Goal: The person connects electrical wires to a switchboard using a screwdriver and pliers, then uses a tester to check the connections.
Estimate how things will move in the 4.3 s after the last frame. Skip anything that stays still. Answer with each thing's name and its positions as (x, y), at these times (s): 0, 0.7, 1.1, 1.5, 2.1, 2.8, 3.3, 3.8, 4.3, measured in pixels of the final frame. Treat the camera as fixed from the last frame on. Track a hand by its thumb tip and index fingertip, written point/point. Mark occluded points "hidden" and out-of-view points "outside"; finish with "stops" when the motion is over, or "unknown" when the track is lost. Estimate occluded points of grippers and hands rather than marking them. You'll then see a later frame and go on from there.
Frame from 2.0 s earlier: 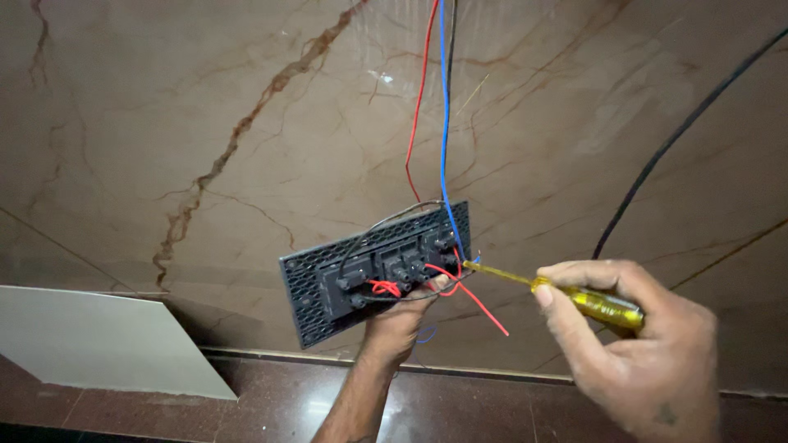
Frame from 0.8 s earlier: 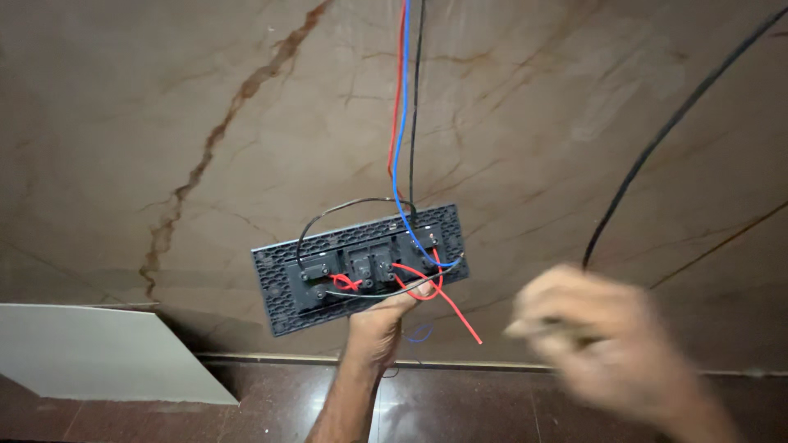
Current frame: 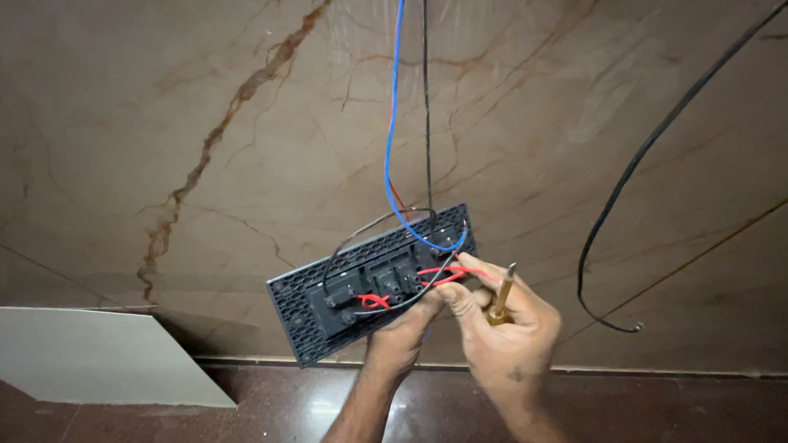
black switchboard panel: (373, 283) (383, 307) (373, 293) (370, 289) (379, 287) (363, 277) (366, 277) (364, 279) (365, 287)
yellow tester screwdriver: (502, 298) (505, 273) (487, 297) (468, 344) (490, 282) (520, 290) (541, 319) (510, 298) (529, 288)
left hand: (440, 292)/(444, 275) (435, 313)/(439, 298) (439, 300)/(439, 284) (441, 292)/(435, 274) (441, 293)/(443, 283) (422, 288)/(419, 274) (427, 288)/(424, 272) (427, 286)/(427, 274) (427, 280)/(422, 270)
right hand: (448, 286)/(465, 260) (463, 274)/(449, 290) (442, 294)/(457, 276) (455, 295)/(465, 275) (451, 267)/(449, 290) (506, 325)/(499, 294) (527, 323)/(535, 296) (521, 327)/(519, 297) (524, 291)/(538, 269)

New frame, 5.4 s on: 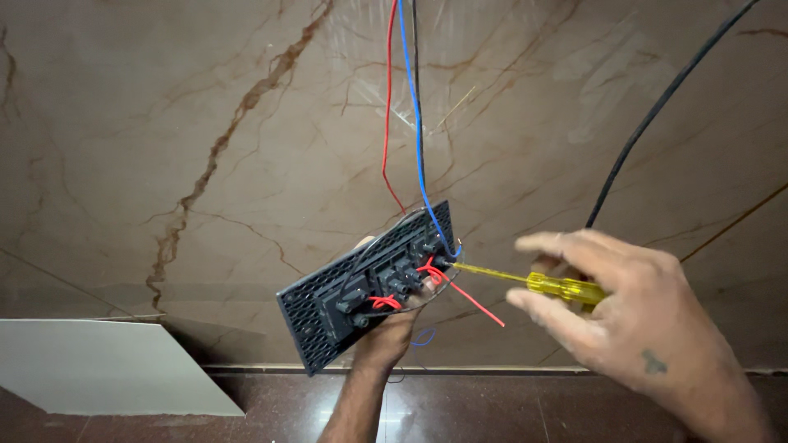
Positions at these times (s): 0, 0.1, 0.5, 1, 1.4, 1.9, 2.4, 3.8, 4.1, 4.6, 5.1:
black switchboard panel: (368, 288) (366, 287) (355, 288) (364, 287) (382, 284) (378, 281) (401, 286) (405, 273) (407, 273) (422, 274) (417, 271)
yellow tester screwdriver: (537, 282) (533, 280) (551, 270) (469, 293) (515, 283) (479, 310) hidden (546, 301) (531, 313) (531, 331) (525, 321)
blue wire: (419, 135) (419, 135) (419, 135) (410, 146) (402, 149) (409, 158) (435, 165) (430, 178) stops
left hand: (433, 282)/(421, 263) (434, 281)/(419, 265) (422, 285)/(418, 271) (427, 301)/(430, 287) (445, 299)/(444, 278) (427, 307)/(433, 293) (460, 313)/(466, 293) (446, 300)/(446, 279) (443, 298)/(445, 276) (458, 302)/(461, 280) (445, 293)/(451, 277)
right hand: (523, 289)/(529, 264) (528, 286)/(537, 270) (553, 293)/(541, 262) (470, 278)/(465, 257) (476, 262)/(482, 254) (478, 279)/(479, 262) (513, 292)/(524, 280) (500, 278)/(510, 262) (496, 279)/(501, 265) (506, 276)/(521, 266) (497, 276)/(508, 264)

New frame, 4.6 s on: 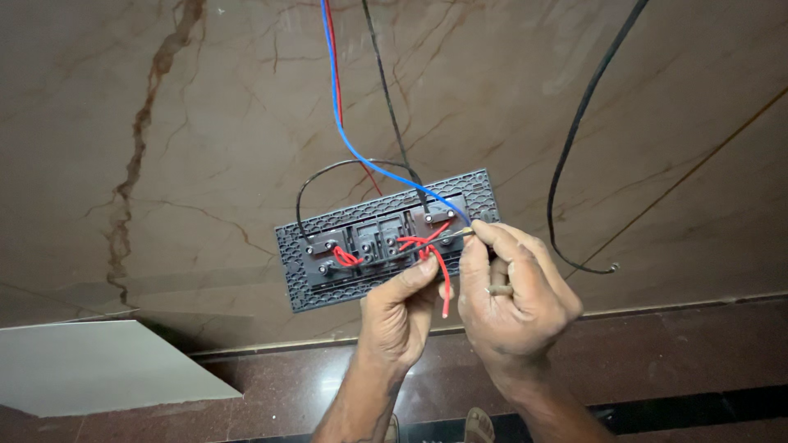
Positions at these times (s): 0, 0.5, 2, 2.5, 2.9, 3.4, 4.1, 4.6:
black switchboard panel: (388, 241) (383, 238) (363, 236) (364, 237) (359, 239) (354, 242) (345, 249) (351, 243)
yellow tester screwdriver: (500, 290) (493, 281) (448, 281) (456, 290) (489, 265) (495, 256) (476, 268) (481, 259)
blue wire: (340, 129) (335, 130) (314, 134) (317, 139) (321, 141) (317, 137) (339, 143) (334, 141)
left hand: (427, 267)/(429, 243) (414, 259)/(419, 242) (390, 263)/(398, 248) (390, 269)/(395, 253) (396, 269)/(402, 254) (395, 270)/(404, 259) (401, 278)/(404, 265) (397, 277)/(398, 263)
right hand: (471, 235)/(485, 223) (461, 236)/(471, 221) (441, 242)/(440, 226) (443, 248)/(443, 233) (444, 243)/(445, 232) (433, 247)/(431, 235) (452, 265)/(449, 245) (449, 252)/(438, 241)

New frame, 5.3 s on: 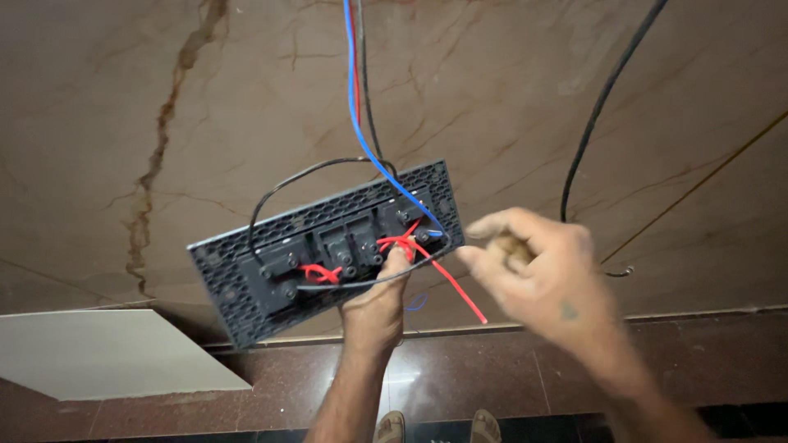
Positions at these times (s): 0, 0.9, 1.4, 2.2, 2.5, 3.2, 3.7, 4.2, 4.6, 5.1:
black switchboard panel: (329, 252) (318, 242) (321, 242) (320, 249) (324, 250) (327, 235) (333, 227) (339, 224) stops
yellow tester screwdriver: (512, 249) (514, 253) (514, 249) (502, 252) (505, 247) (503, 227) (491, 226) (511, 230) (498, 225) (503, 224)
left hand: (402, 251)/(402, 240) (385, 228)/(387, 221) (389, 228)/(399, 224) (389, 242)/(389, 232) (394, 248)/(401, 238) (394, 238)/(398, 230) (399, 226)/(393, 220) (402, 231)/(401, 211) (408, 225)/(400, 208) (411, 223)/(399, 209)
right hand: (472, 258)/(475, 232) (508, 263)/(509, 240) (503, 248)/(508, 227) (484, 263)/(504, 232) (489, 262)/(503, 252) (489, 245)/(512, 227) (495, 242)/(513, 234) (503, 237)/(519, 233) (503, 235)/(525, 241) (506, 234)/(522, 227)

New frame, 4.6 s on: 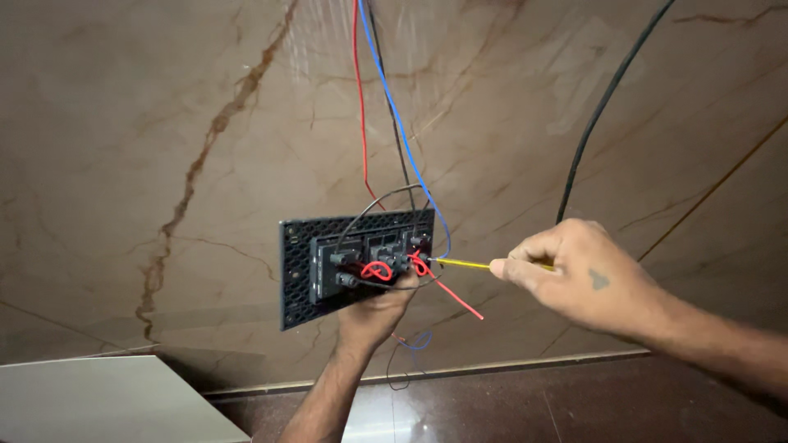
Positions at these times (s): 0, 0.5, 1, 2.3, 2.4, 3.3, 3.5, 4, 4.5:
black switchboard panel: (356, 263) (357, 264) (359, 267) (401, 258) (395, 260) (405, 226) (428, 229) stops
yellow tester screwdriver: (495, 267) (499, 266) (490, 270) (487, 224) (512, 202) (504, 248) (476, 250) (463, 287) (490, 243)
left hand: (414, 268)/(406, 253) (416, 267)/(405, 254) (416, 270)/(407, 256) (455, 265)/(451, 255) (452, 269)/(453, 258) (427, 270)/(421, 261) (428, 278)/(424, 270) (435, 272)/(442, 281) (377, 251)/(390, 257)
right hand: (499, 276)/(520, 282) (502, 275)/(516, 268) (503, 285)/(522, 272) (450, 236)/(440, 235) (470, 222)/(463, 220) (455, 271)/(464, 269) (447, 268)/(449, 262) (449, 280)/(451, 272) (464, 254)/(462, 262)

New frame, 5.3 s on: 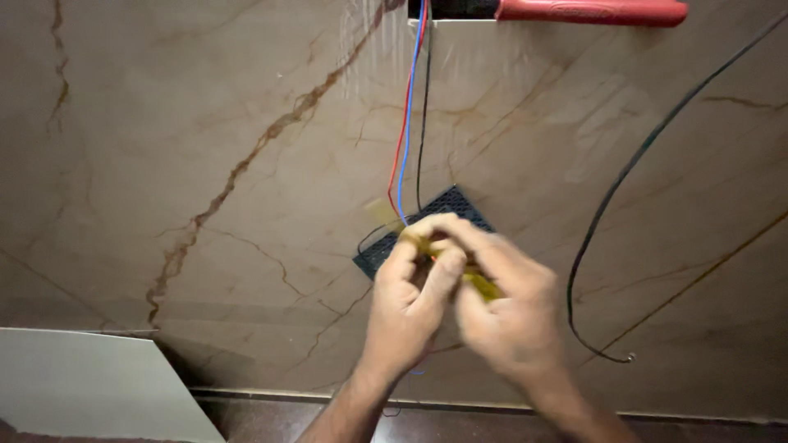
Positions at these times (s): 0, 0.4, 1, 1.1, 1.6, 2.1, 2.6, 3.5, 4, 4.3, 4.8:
yellow tester screwdriver: (449, 261) (230, 235) (351, 209) (326, 212) (355, 267) (388, 259) (387, 270) (381, 276) (390, 278) (438, 308) (423, 281)
red-handled pliers: (554, 10) (554, 10) (498, 63) (523, 51) (474, 310) (439, 374) (422, 367) (419, 373) (423, 371) (415, 375) (450, 384)
long red wire: (400, 141) (400, 141) (378, 156) (360, 158) (380, 120) (414, 148) (408, 156) (406, 162) (411, 157) (408, 154) (400, 145)
left hand: (452, 254)/(452, 225) (285, 221)/(287, 219) (365, 216)/(357, 212) (338, 208)/(331, 203) (336, 211)/(319, 215) (407, 284)/(391, 286) (401, 290)/(393, 283) (406, 298)/(400, 294) (416, 294)/(407, 287) (401, 311)/(425, 278) (392, 279)/(407, 270)
right hand: (457, 262)/(450, 217) (487, 170)/(507, 133) (527, 92)/(538, 47) (573, 83)/(573, 25) (484, 334)/(455, 339) (454, 427)/(423, 406) (434, 411)/(400, 391) (415, 397)/(401, 398) (417, 389)/(402, 394) (409, 407)/(398, 391) (452, 421)/(439, 420)

